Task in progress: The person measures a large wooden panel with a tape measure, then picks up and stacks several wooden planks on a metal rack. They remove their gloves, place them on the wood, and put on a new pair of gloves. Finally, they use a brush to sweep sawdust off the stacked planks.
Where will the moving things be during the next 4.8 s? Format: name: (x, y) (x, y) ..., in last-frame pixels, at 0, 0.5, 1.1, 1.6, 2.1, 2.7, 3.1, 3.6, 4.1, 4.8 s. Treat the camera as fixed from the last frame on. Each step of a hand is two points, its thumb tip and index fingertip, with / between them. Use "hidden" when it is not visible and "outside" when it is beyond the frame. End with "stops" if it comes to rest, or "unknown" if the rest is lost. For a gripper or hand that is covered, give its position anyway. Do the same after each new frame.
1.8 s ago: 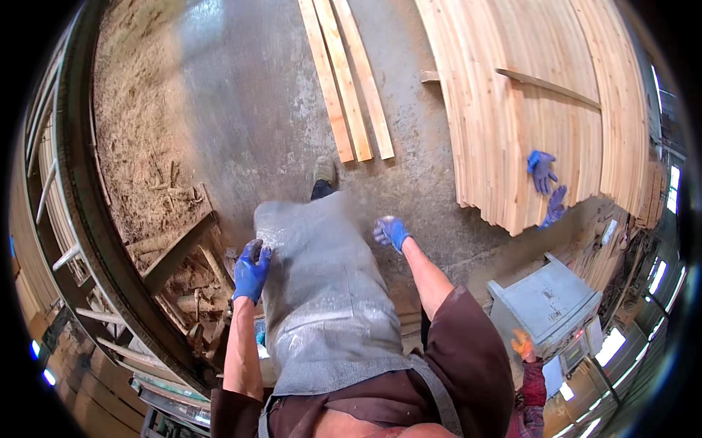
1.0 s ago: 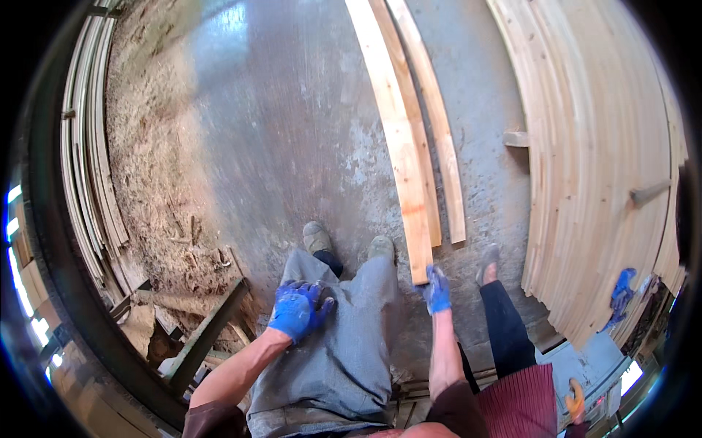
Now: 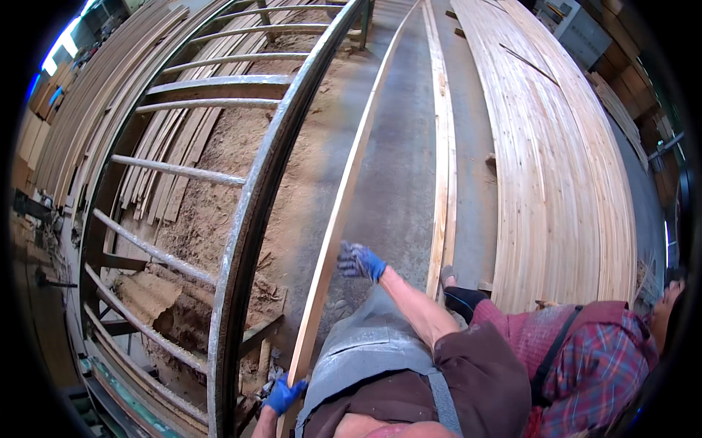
long wooden plank: (351, 175) (353, 130) (336, 75) (352, 75) (379, 71) (377, 70) (343, 46) (301, 75) (233, 166) (125, 222)
left hand: (304, 382)/(300, 378) (289, 397)/(287, 392) (306, 183)/(314, 189) (301, 223)/(291, 227) (312, 327)/(304, 328) (313, 351)/(308, 356) (314, 336)/(295, 333) (278, 349)/(247, 337) (204, 301)/(190, 297) (350, 293)/(354, 312)
right hand: (348, 243)/(340, 248) (337, 201)/(335, 210) (312, 184)/(312, 197) (364, 112)/(358, 121) (367, 118)/(368, 124) (364, 99)/(364, 102) (334, 49)/(329, 55) (284, 90)/(272, 100) (229, 129)/(226, 142) (180, 165)/(181, 175)

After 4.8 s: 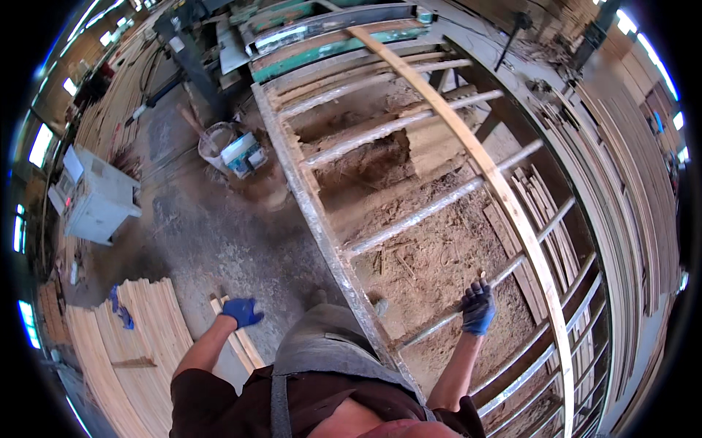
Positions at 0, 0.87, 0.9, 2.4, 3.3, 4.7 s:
blue-purple work glove: (115, 299) (115, 299) (115, 299) (120, 310) (124, 325) (124, 325)
dusty blue-grey work glove: hidden hidden hidden hidden (101, 296) (130, 349)
left hand: (266, 316)/(257, 302) (207, 308)/(209, 310) (206, 313)/(210, 316) (120, 310)/(126, 311) (97, 314)/(101, 308) (116, 313)/(117, 323)
right hand: (494, 287)/(486, 280) (284, 241)/(286, 246) (280, 236)/(281, 241) (113, 206)/(115, 207) (87, 302)/(94, 305) (114, 351)/(116, 351)

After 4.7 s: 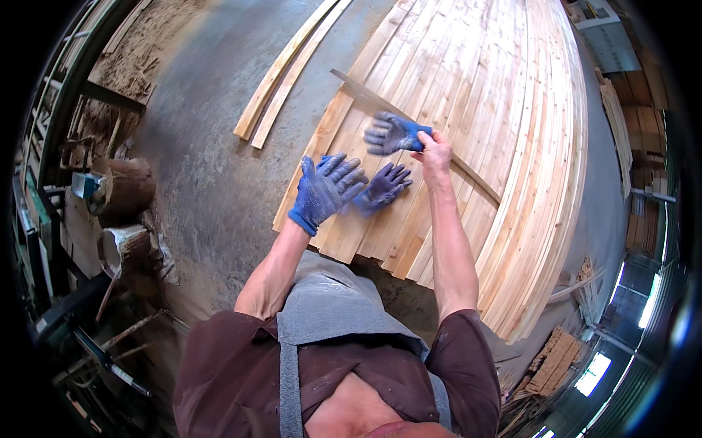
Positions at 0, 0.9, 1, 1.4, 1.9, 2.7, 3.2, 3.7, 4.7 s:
blue-purple work glove: (342, 180) (342, 180) (342, 180) (342, 180) (336, 182) (377, 222) (415, 286) (391, 264) (398, 266)
blue-purple work glove: (383, 187) (383, 187) (383, 187) (383, 187) (383, 188) (399, 264) (409, 318) (388, 316) (405, 330)
dusty blue-grey work glove: hidden (363, 226) (367, 227) (444, 171) (455, 142) stops
left hand: (305, 155)/(346, 156) (393, 203)/(406, 200) (385, 222)/(394, 218) (339, 201)/(343, 199) (321, 161)/(312, 170) (385, 244)/(388, 238) (401, 295)/(412, 290) (385, 260)/(384, 258) (392, 286)/(394, 281)
right hand: (422, 134)/(418, 132) (398, 191)/(398, 198) (409, 192)/(408, 199) (479, 178)/(473, 186) (363, 215)/(368, 221) (399, 253)/(394, 250) (413, 290)/(406, 289) (385, 286)/(384, 290) (403, 297)/(405, 299)

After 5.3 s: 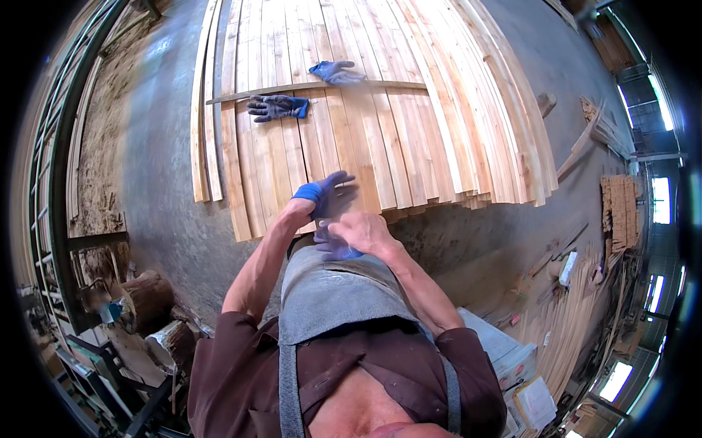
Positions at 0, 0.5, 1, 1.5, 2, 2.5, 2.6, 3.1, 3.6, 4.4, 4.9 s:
blue-purple work glove: (327, 193) (350, 176) (358, 192) (353, 202) (343, 194) hidden hidden hidden hidden hidden hidden
blue-purple work glove: (336, 244) (336, 250) (336, 256) (331, 265) (328, 277) (351, 251) (377, 235) (368, 229) (391, 233) (418, 257) (501, 266)
left hand: (337, 181)/(349, 179) (349, 158)/(374, 157) (367, 168)/(389, 177) (372, 175)/(381, 190) (363, 153)/(381, 173) (329, 138)/(348, 147) (323, 163)/(338, 173) (347, 187)/(365, 204) (373, 212)/(372, 227) (415, 240)/(400, 250) (455, 292)/(445, 291)
right hand: (329, 228)/(342, 231) (334, 210)/(346, 212) (310, 231)/(322, 236) (304, 236)/(315, 250) (296, 251)/(313, 258) (332, 225)/(335, 227) (355, 211)/(358, 206) (369, 220)/(375, 203) (402, 211)/(405, 203) (382, 274)/(385, 254) (500, 242)/(473, 227)

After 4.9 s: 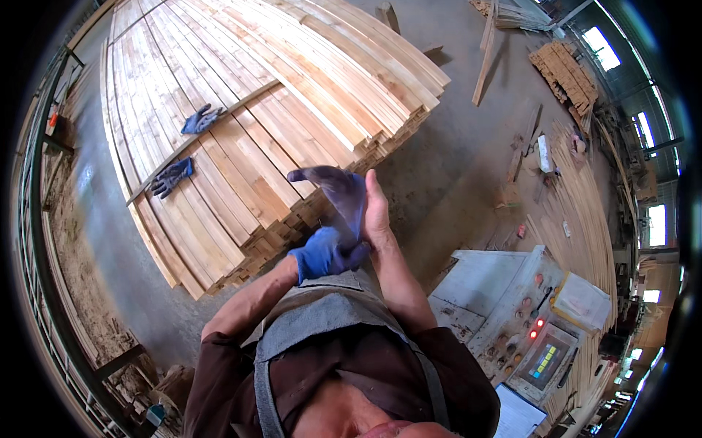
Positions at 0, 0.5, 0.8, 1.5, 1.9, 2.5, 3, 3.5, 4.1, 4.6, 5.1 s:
blue-purple work glove: (338, 197) (378, 208) (391, 200) (362, 142) hidden hidden hidden hidden hidden hidden hidden
left hand: (363, 249)/(356, 252) (383, 207)/(377, 208) (394, 200)/(387, 198) (373, 182)/(372, 175) (392, 186)/(386, 184) (372, 179)/(365, 177) (380, 167)/(372, 159) (357, 181)/(353, 178) (364, 188)/(360, 189) (369, 125)/(374, 138) (360, 106)/(366, 124)
right hand: (371, 171)/(333, 175) (367, 230)/(362, 226) (367, 207)/(355, 200) (357, 127)/(340, 114) (342, 149)/(333, 143) (349, 196)/(348, 192) (358, 122)/(357, 119) (336, 129)/(332, 122) (314, 161)/(302, 155) (412, 141)/(401, 140) (410, 150)/(402, 150)

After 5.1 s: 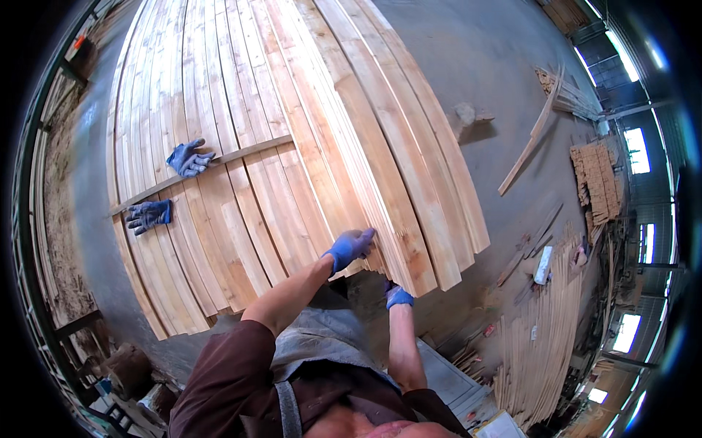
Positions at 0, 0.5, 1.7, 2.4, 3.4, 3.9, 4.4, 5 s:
bundle of long wooden planks: (346, 126) (340, 91) (311, 23) (309, 26) (312, 39) (224, 63) (125, 135) (83, 199)
left hand: (373, 229)/(372, 245) (367, 216)/(398, 221) (352, 173)/(367, 186) (350, 172)/(385, 168) (346, 174)/(371, 170) (267, 221)/(308, 214) (149, 285)/(177, 270) (117, 319)/(133, 309)
right hand: (409, 271)/(401, 264) (428, 283)/(410, 276) (403, 220)/(376, 215) (402, 215)/(378, 213) (404, 221)/(377, 227) (337, 266)/(310, 272) (219, 302)/(202, 308) (179, 336)/(167, 337)

